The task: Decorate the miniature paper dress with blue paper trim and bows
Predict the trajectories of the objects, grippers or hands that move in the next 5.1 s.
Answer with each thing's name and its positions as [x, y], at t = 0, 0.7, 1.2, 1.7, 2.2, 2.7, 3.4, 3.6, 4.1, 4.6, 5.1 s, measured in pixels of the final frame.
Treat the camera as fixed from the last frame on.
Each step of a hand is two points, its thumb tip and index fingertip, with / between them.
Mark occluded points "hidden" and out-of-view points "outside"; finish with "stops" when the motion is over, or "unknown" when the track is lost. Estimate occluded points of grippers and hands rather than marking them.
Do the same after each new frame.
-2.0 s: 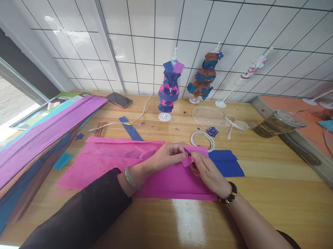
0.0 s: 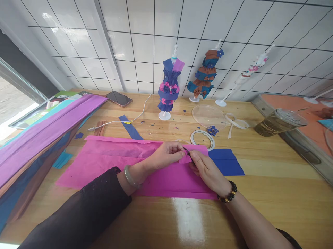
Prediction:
small pink paper piece: [185, 157] [184, 155] [183, 153] [182, 152] [181, 149] [182, 147] [181, 147] [182, 148] stops

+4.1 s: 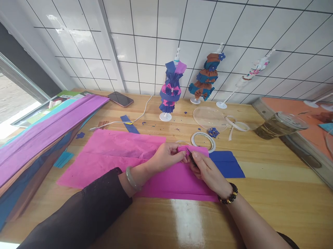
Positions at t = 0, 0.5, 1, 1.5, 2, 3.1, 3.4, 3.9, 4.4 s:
left hand: [189, 154]/[189, 160] [189, 154]/[188, 161] [190, 154]/[188, 161] [189, 153]/[187, 160] [188, 152]/[188, 157] [186, 146]/[184, 152] [186, 145]/[184, 152] [188, 151]/[186, 153] [186, 147]/[183, 151]

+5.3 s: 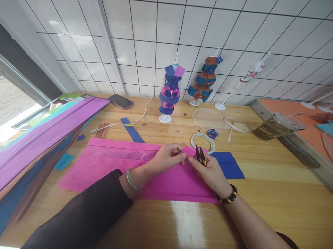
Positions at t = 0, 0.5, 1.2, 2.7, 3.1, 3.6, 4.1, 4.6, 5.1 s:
small black thread snips: [201, 157] [199, 158] [197, 157] [188, 161] stops
small pink paper piece: [187, 155] [187, 156] [186, 155] [181, 150] stops
left hand: [189, 155]/[185, 160] [190, 156]/[187, 160] [189, 154]/[183, 158] [184, 148]/[178, 152] stops
right hand: [188, 158]/[192, 163] [187, 159]/[191, 166] [185, 160]/[190, 167] [187, 157]/[187, 168] stops

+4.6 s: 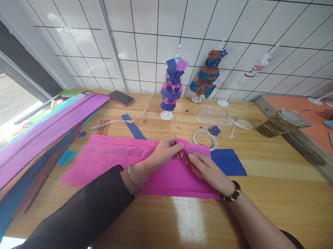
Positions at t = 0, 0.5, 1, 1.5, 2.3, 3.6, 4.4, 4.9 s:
small black thread snips: [188, 158] [189, 158] [189, 158] [189, 159] [199, 154] [199, 154] [201, 154] [194, 159]
small pink paper piece: [183, 145] [184, 146] [184, 146] [184, 147] [187, 150] [189, 152] [187, 151] [184, 145]
left hand: [186, 144]/[181, 148] [188, 145]/[183, 149] [187, 146]/[182, 149] [187, 146]/[182, 149] [190, 149]/[184, 151] [190, 152]/[187, 156] [188, 151]/[185, 154] [187, 145]/[184, 148]
right hand: [189, 155]/[189, 165] [189, 154]/[189, 165] [188, 154]/[190, 166] [188, 155]/[189, 166] [189, 154]/[188, 155] [191, 154]/[191, 160] [191, 153]/[190, 153] [195, 152]/[189, 162]

